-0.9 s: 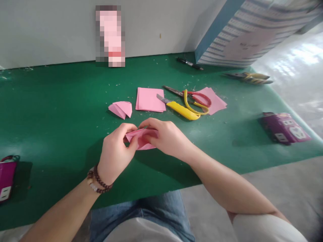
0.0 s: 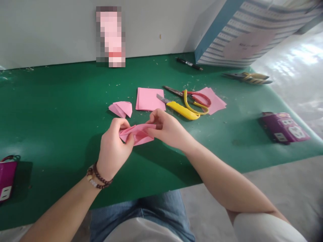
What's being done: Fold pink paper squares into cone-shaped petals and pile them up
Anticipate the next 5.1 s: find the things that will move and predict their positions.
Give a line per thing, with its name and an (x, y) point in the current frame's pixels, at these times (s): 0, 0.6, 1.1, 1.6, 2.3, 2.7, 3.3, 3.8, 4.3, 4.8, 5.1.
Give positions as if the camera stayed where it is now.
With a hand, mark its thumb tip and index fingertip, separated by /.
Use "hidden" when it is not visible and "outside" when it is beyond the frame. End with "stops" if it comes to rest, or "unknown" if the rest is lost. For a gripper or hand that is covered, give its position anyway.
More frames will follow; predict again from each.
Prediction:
pink paper petal: (138, 134) (140, 136) (138, 136) (140, 139) (139, 135) (143, 141) (139, 133) (139, 139) (136, 138) (138, 138) (137, 136)
left hand: (130, 132)/(129, 128) (126, 129)/(135, 128) (127, 131)/(134, 127) (131, 134)/(139, 127) (130, 132)/(142, 126) (135, 135)/(149, 127) (134, 132)/(136, 133) (131, 132)/(137, 129) (133, 130)/(133, 125) (136, 134)/(137, 131) (137, 135)/(139, 131)
right hand: (146, 131)/(152, 124) (139, 148)/(144, 129) (142, 133)/(144, 125) (146, 134)/(143, 131) (140, 134)/(135, 124) (143, 135)/(140, 134) (142, 130)/(143, 126) (147, 132)/(141, 133) (138, 138)/(135, 127) (143, 134)/(139, 134) (141, 134)/(143, 135)

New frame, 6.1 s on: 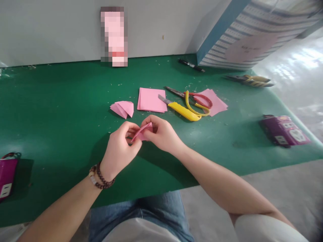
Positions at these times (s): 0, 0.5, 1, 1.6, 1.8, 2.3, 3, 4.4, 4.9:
pink paper petal: (142, 132) (142, 133) (141, 140) (140, 141) (137, 140) (141, 139) (141, 140) (141, 136) (138, 134)
left hand: (140, 137)/(140, 132) (137, 132)/(137, 135) (137, 131)/(138, 134) (139, 133)/(140, 132) (138, 131)/(138, 133) (140, 133)/(138, 133) (142, 131)/(138, 131) (137, 135)/(138, 140) (138, 131)/(139, 127)
right hand: (145, 133)/(143, 129) (143, 129)/(147, 136) (140, 135)/(139, 137) (145, 134)/(144, 140) (144, 135)/(143, 138) (147, 132)/(146, 134) (147, 131)/(147, 135) (144, 132)/(143, 134) (143, 133)/(141, 133)

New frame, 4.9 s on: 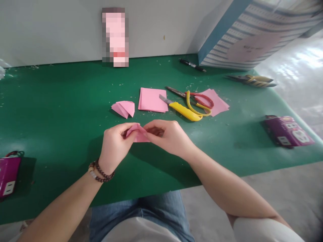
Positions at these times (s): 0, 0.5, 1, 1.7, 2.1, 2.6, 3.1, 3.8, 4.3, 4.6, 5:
pink paper petal: (139, 134) (143, 129) (142, 136) (145, 126) (145, 126) (145, 126) (142, 126) (124, 109) (124, 108) (123, 105) (125, 101)
left hand: (139, 131)/(140, 126) (139, 127)/(137, 121) (140, 132)/(135, 115) (144, 134)/(138, 123) (142, 131)/(141, 128) (143, 132)/(142, 128) (137, 125)/(134, 121) (121, 118)/(116, 105) (126, 120)/(120, 105) (128, 120)/(120, 105) (125, 119)/(117, 105)
right hand: (144, 133)/(142, 132) (151, 129)/(144, 125) (146, 137)/(142, 131) (147, 129)/(145, 122) (146, 131)/(145, 126) (147, 128)/(143, 127) (145, 126)/(140, 121) (124, 108)/(125, 102) (132, 105)/(126, 103) (130, 104)/(123, 99) (139, 96)/(136, 88)

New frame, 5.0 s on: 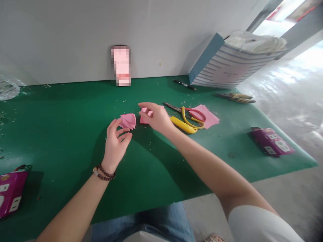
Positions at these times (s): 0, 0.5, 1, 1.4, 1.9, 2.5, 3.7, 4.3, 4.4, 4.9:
pink paper square: (148, 114) (154, 114) (156, 115) (156, 139) (153, 155) (150, 161) (150, 154) stops
left hand: (130, 132)/(123, 120) (130, 134)/(124, 121) (131, 133)/(128, 123) (126, 131)/(127, 120) (141, 166)/(144, 168) (142, 165)/(141, 169) (146, 166)/(157, 159) (146, 167)/(157, 159) (145, 165)/(159, 158) (147, 163)/(152, 163)
right hand: (142, 112)/(139, 106) (155, 122)/(151, 122) (160, 113)/(160, 114) (161, 146)/(157, 147) (161, 169)/(154, 166) (158, 153)/(151, 150) (153, 150)/(152, 152) (153, 150)/(151, 153) (153, 150)/(151, 152) (165, 177)/(163, 178)

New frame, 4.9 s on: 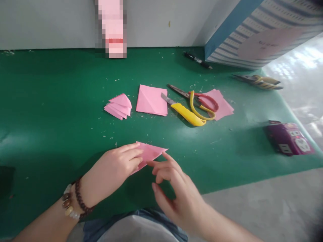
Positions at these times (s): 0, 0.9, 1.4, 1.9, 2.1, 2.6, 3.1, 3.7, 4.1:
pink paper square: (147, 154) (147, 155) (147, 155) (146, 155) (146, 154) (146, 155) (144, 158) (154, 169) (150, 161)
left hand: (141, 161)/(146, 160) (142, 162)/(155, 159) (133, 159)/(146, 160) (134, 158)/(147, 158) (135, 159)/(147, 159) (135, 161)/(145, 161) (137, 160)/(148, 152) (139, 156)/(140, 158) (128, 154)/(130, 165)
right hand: (161, 182)/(159, 185) (165, 171)/(167, 170) (176, 155)/(176, 154) (144, 164)/(144, 170) (136, 167)/(136, 172) (126, 180)/(129, 184) (161, 158)/(163, 157) (173, 182)/(163, 168) (172, 168)/(165, 170)

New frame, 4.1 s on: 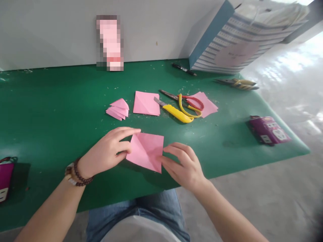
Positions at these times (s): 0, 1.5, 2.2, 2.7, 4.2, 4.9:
pink paper square: (146, 151) (144, 144) (144, 145) stops
left hand: (127, 146)/(128, 155) (135, 152)/(143, 145) (134, 151)/(145, 144) (138, 150)/(144, 143) (138, 152)/(143, 144) (136, 148)/(144, 144)
right hand: (164, 156)/(159, 159) (148, 140)/(143, 140) (148, 140)/(143, 141) (148, 140)/(143, 141) (160, 163)/(160, 147) (152, 148)/(153, 152)

